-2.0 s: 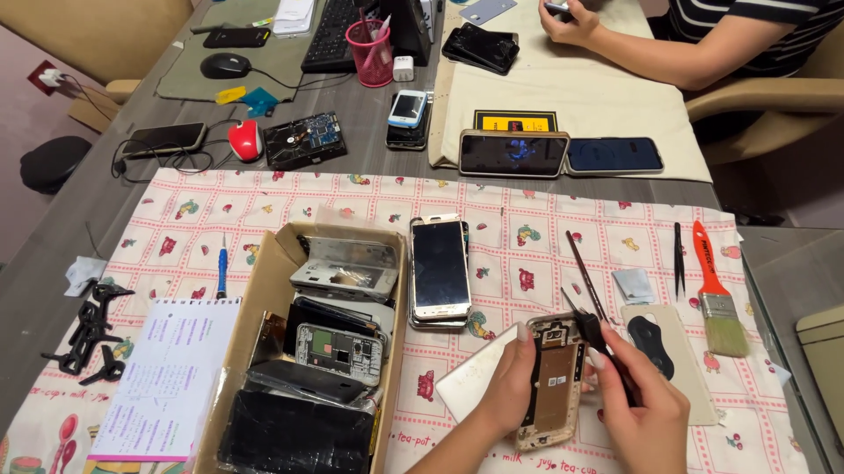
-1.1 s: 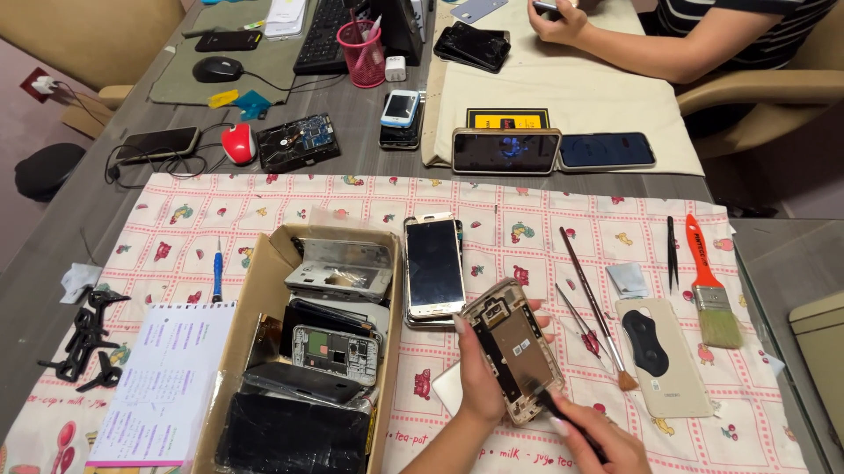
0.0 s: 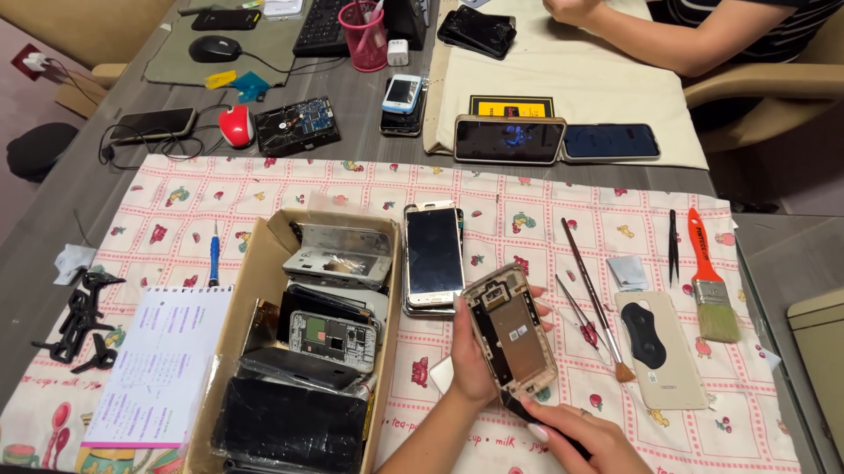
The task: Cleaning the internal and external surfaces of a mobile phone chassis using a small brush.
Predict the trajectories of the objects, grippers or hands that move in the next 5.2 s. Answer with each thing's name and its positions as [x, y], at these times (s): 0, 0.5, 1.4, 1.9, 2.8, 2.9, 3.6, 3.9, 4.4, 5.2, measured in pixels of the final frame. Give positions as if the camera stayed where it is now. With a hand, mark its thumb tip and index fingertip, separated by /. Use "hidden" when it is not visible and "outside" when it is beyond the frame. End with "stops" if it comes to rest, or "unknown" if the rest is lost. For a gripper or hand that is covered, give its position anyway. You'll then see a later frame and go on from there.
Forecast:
gold phone chassis: [510, 333] [509, 339] [512, 338] [516, 334] [533, 353] stops
small black cleaning brush: [547, 428] [704, 388] [730, 380] stops
long thin brown paintbrush: [593, 299] [593, 299] [599, 284] [669, 212] hidden hidden hidden hidden hidden hidden
left hand: [455, 296]/[528, 284] [444, 286]/[527, 286] [452, 282]/[531, 285] [462, 279]/[538, 289] [503, 288]/[568, 310] [503, 290]/[568, 315] [500, 287]/[562, 306] stops
right hand: [541, 433]/[523, 401] [697, 404]/[700, 361] [582, 311]/[604, 325] [634, 283]/[639, 283] [611, 328]/[582, 333] [616, 330]/[588, 329] [622, 316]/[592, 327] [630, 314]/[600, 325] [642, 324]/[612, 325] [635, 331]/[604, 333]

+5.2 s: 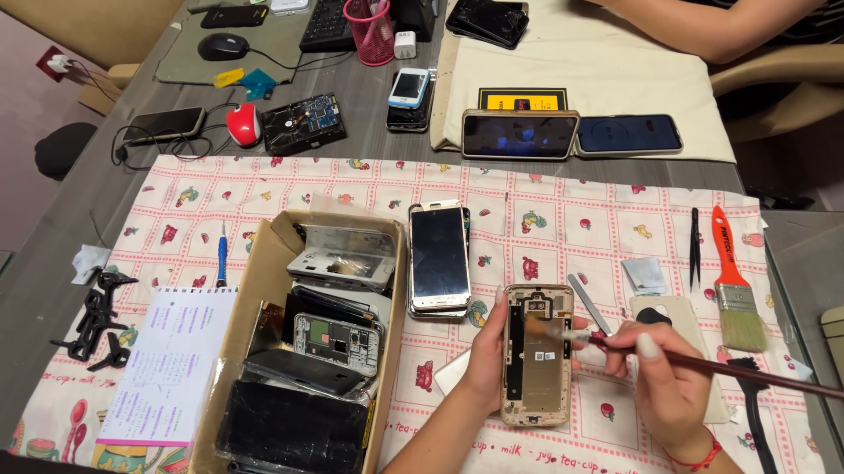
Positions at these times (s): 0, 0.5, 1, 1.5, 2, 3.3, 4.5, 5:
gold phone chassis: [538, 355] [537, 355] [532, 347] [527, 344] [528, 344] [522, 340] stops
long thin brown paintbrush: [692, 362] [692, 365] [667, 392] [672, 376] [665, 393] [653, 370] [660, 377] [675, 373]
left hand: [504, 291]/[574, 310] [508, 293]/[571, 307] [498, 294]/[566, 305] [488, 290]/[560, 302] [489, 290]/[566, 306] [476, 288]/[552, 300] [472, 285]/[551, 296] [468, 282]/[549, 292]
right hand: [648, 342]/[615, 342] [653, 344]/[622, 338] [625, 358]/[605, 354] [621, 352]/[595, 349] [604, 370]/[577, 360] [593, 364]/[589, 388] [597, 362]/[570, 357] [614, 355]/[592, 360]

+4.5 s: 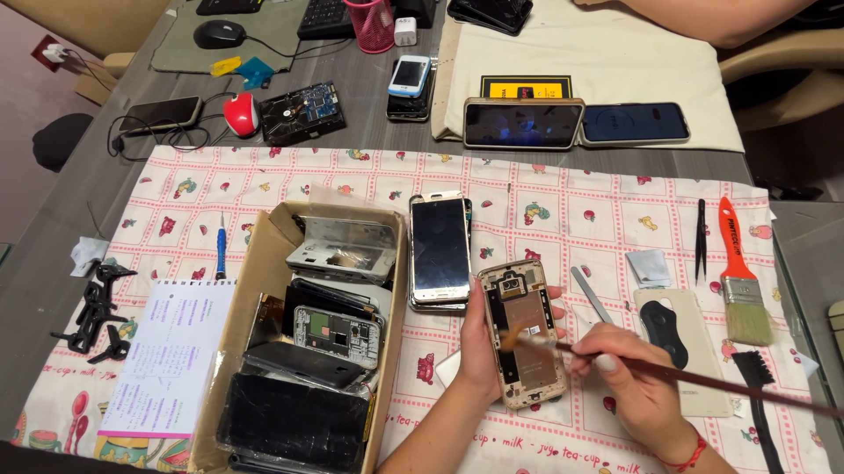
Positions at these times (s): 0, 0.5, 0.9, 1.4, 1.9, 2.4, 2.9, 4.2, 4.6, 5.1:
gold phone chassis: [522, 333] [521, 332] [520, 333] [490, 316] [490, 316] [511, 316] [564, 270] [432, 250] [430, 249] [440, 251]
long thin brown paintbrush: [666, 373] [681, 369] [674, 351] [592, 320] [583, 304] [566, 282] stops
gold Samsung back cover: [448, 369] [448, 369] [448, 369] [448, 369] [448, 369] [448, 369] [448, 369] hidden hidden [541, 369]
left hand: [474, 279]/[555, 290] [470, 276]/[553, 286] [468, 279]/[542, 276] [427, 270]/[500, 259] [427, 268]/[499, 257] [494, 284]/[489, 262] [521, 285]/[535, 288] [551, 345]/[519, 293] [535, 322]/[527, 278] [519, 282]/[514, 306]
right hand: [602, 358]/[574, 352] [619, 351]/[596, 356] [624, 346]/[604, 376] [579, 325]/[592, 317] [586, 317]/[592, 304] [536, 374]/[530, 331] [595, 310]/[571, 302] [434, 278]/[460, 268] [426, 280]/[456, 232] [557, 333]/[549, 329]

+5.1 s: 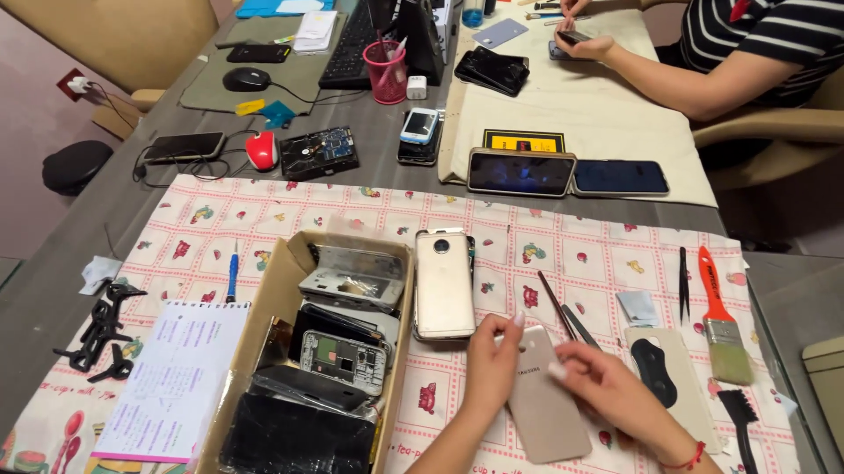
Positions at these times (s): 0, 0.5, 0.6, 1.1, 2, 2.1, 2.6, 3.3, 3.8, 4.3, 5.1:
long thin brown paintbrush: [562, 317] [562, 317] [562, 317] [584, 349] [659, 393] [658, 393] [665, 403] [671, 419] [698, 395] [698, 378] [693, 400]
gold Samsung back cover: [543, 395] [534, 384] [531, 380] [526, 376] [534, 387] [532, 384] [533, 387] [534, 389] [539, 397] [542, 402] [546, 410]
left hand: [519, 317]/[515, 339] [499, 312]/[565, 337] [491, 312]/[553, 319] [486, 312]/[551, 317] [503, 316]/[573, 350] [497, 314]/[563, 333] [498, 315]/[565, 327] [498, 312]/[570, 329] [507, 319]/[584, 351] [532, 326]/[592, 358] [535, 330]/[596, 367]
right hand: [555, 366]/[548, 363] [558, 370]/[548, 382] [564, 369]/[560, 376] [583, 370]/[602, 384] [601, 380]/[580, 371] [591, 391]/[572, 392] [606, 385]/[582, 375] [623, 385]/[610, 373] [650, 369]/[634, 362] [655, 364]/[631, 364] [636, 380]/[617, 370]

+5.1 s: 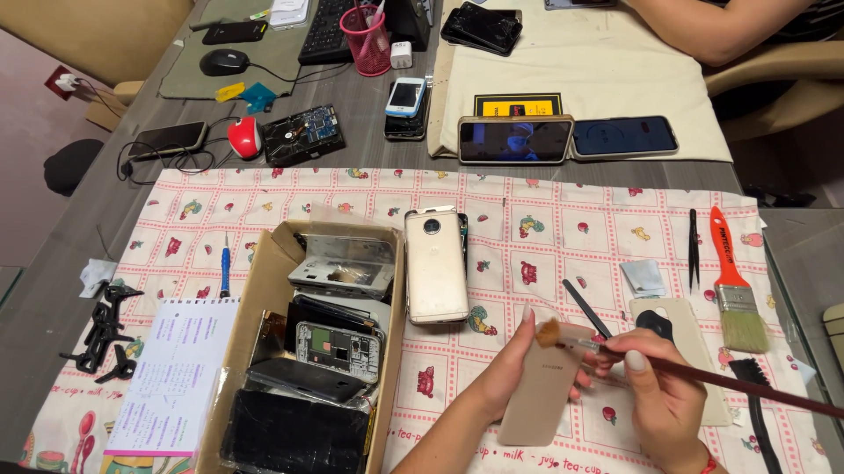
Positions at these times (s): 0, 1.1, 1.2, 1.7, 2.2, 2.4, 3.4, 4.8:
long thin brown paintbrush: [695, 374] [674, 390] [668, 402] [688, 397] [697, 372] [693, 373] [698, 383] [659, 407]
gold Samsung back cover: [543, 387] [530, 367] [532, 367] [531, 362] [528, 359] [526, 357] [510, 345] [519, 353]
left hand: [528, 308]/[593, 343] [492, 295]/[568, 313] [490, 294]/[574, 320] [490, 292]/[558, 309] [484, 291]/[553, 299] [473, 289]/[550, 296] [435, 290]/[516, 281] [488, 303]/[537, 288]
right hand: [633, 356]/[613, 347] [590, 371]/[577, 364] [588, 370]/[573, 361] [608, 364]/[597, 356] [618, 356]/[601, 353] [618, 357]/[600, 355] [621, 371]/[605, 373] [577, 379]/[560, 366]

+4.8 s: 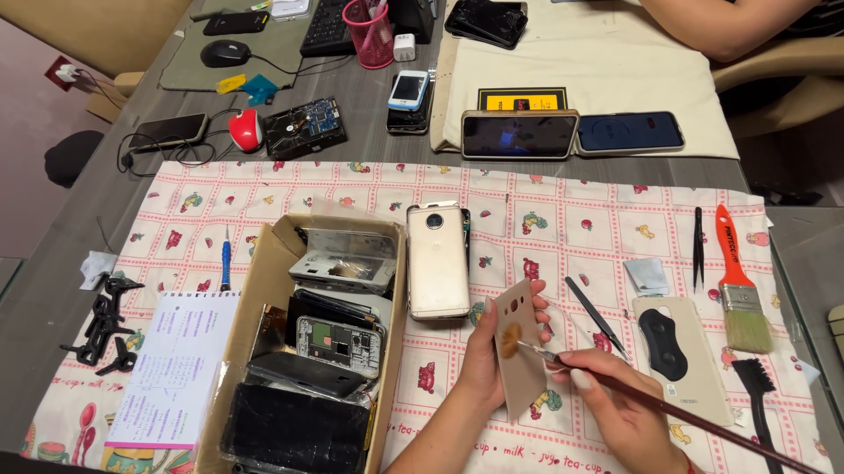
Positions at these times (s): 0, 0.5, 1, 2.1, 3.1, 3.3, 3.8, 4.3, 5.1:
long thin brown paintbrush: [662, 406] [670, 386] [660, 370] [709, 361] [593, 329] [654, 328] [691, 373] [675, 402] [690, 394]
gold Samsung back cover: [521, 350] [525, 353] [521, 351] [515, 348] [528, 340] [530, 342] [554, 368] stops
left hand: [490, 300]/[540, 285] [488, 293]/[551, 289] [471, 287]/[550, 285] [458, 284]/[533, 279] [464, 292]/[547, 285] [471, 293]/[559, 291] [532, 304]/[604, 347] [521, 301]/[596, 345] [530, 304]/[604, 344]
right hand: [580, 377]/[563, 363] [589, 363]/[571, 350] [587, 372]/[567, 371] [637, 347]/[625, 363] [571, 356]/[566, 347] [634, 338]/[612, 340] [628, 353]/[617, 340] [608, 365]/[598, 352] [617, 359]/[606, 351]

